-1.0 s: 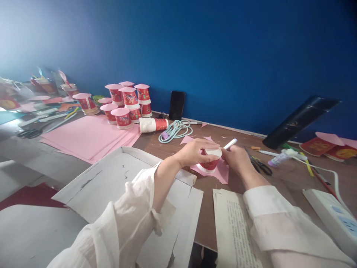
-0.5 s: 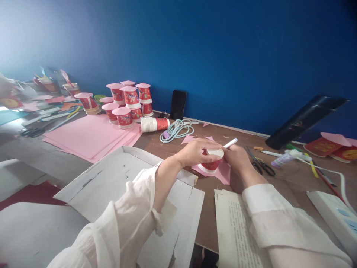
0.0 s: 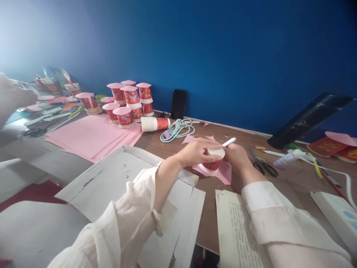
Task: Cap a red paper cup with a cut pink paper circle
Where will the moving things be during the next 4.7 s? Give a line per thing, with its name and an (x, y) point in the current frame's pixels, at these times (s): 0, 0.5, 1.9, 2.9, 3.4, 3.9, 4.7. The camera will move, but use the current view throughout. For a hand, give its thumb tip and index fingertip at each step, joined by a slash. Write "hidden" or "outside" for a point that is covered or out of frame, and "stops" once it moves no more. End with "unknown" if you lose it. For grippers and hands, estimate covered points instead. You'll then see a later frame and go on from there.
white marker pen: (229, 142) (224, 141) (202, 135) (202, 131) (203, 129) (251, 178) (212, 175)
right hand: (218, 148)/(220, 153) (213, 147)/(219, 150) (204, 151)/(204, 149) unknown

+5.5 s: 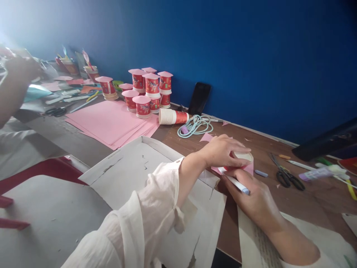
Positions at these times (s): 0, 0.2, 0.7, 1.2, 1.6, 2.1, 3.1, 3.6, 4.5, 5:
red paper cup: (240, 161) (239, 162) (239, 163) (239, 162) (240, 163) (207, 122) (199, 136) stops
pink paper sheet with cutouts: (243, 169) (243, 169) (243, 169) (243, 169) (243, 169) (243, 169) (243, 169) (243, 162) (261, 157) (277, 157)
white marker pen: (235, 182) (241, 188) (256, 197) (340, 179) (275, 172) (277, 172) (305, 170) (328, 172) outside outside
left hand: (249, 163)/(251, 155) (249, 162)/(251, 155) (249, 163)/(250, 154) (249, 163)/(251, 155) (249, 164)/(252, 155) (216, 122)/(211, 114) (226, 139)/(225, 140) (214, 163)/(214, 160) (234, 163)/(240, 149) (239, 164)/(246, 150)
right hand: (225, 178)/(224, 175) (229, 183)/(228, 183) (240, 191)/(239, 189) (287, 164)/(282, 160) (248, 162)/(244, 160) (246, 163)/(241, 159) (268, 165)/(269, 155) (278, 162)/(280, 156) (298, 162)/(304, 159) unknown

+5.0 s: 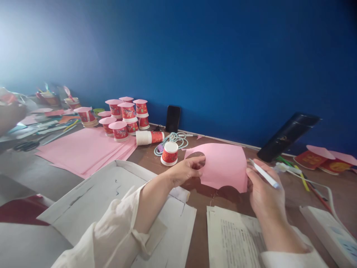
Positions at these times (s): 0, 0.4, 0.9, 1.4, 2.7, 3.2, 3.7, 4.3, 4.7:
pink paper sheet with cutouts: (221, 165) (223, 164) (223, 164) (213, 159) (220, 169) (232, 158) (220, 150) (212, 146) (221, 146)
white marker pen: (267, 175) (268, 175) (267, 175) (270, 172) hidden (237, 185) stops
black-handled scissors: (249, 178) (249, 178) (249, 178) (249, 178) (249, 178) (249, 178) (249, 178) (251, 158) (253, 158)
left hand: (204, 175)/(210, 161) (201, 177)/(208, 160) (203, 177)/(209, 160) (206, 171)/(203, 161) (203, 177)/(201, 168) (211, 160)/(214, 150) (206, 155)/(208, 152) (201, 151)/(204, 148) (203, 151)/(210, 147)

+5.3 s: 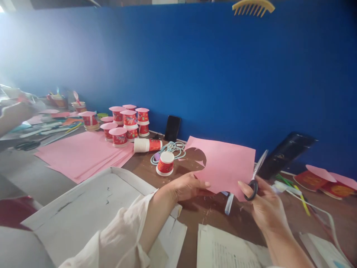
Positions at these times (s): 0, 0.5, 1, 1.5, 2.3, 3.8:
pink paper sheet with cutouts: (224, 165) (216, 177) (205, 158) stops
black-handled scissors: (255, 181) (244, 183) (221, 195) (220, 190) (218, 191) (221, 193)
left hand: (213, 182)/(217, 178) (212, 176)/(212, 180) (199, 161)/(204, 163) (199, 163)/(205, 163) (199, 164)/(203, 163) (198, 163)/(202, 163)
right hand: (240, 184)/(241, 173) (236, 188)/(235, 177) (217, 195)/(212, 189) (217, 194)/(213, 192) (216, 193)/(217, 201) (218, 194)/(215, 188)

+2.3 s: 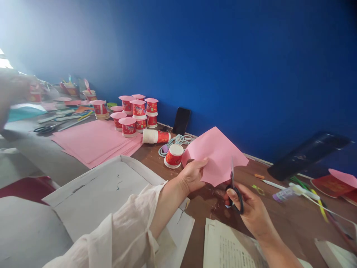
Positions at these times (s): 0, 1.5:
right hand: (227, 189)/(227, 197) (229, 191)/(223, 184)

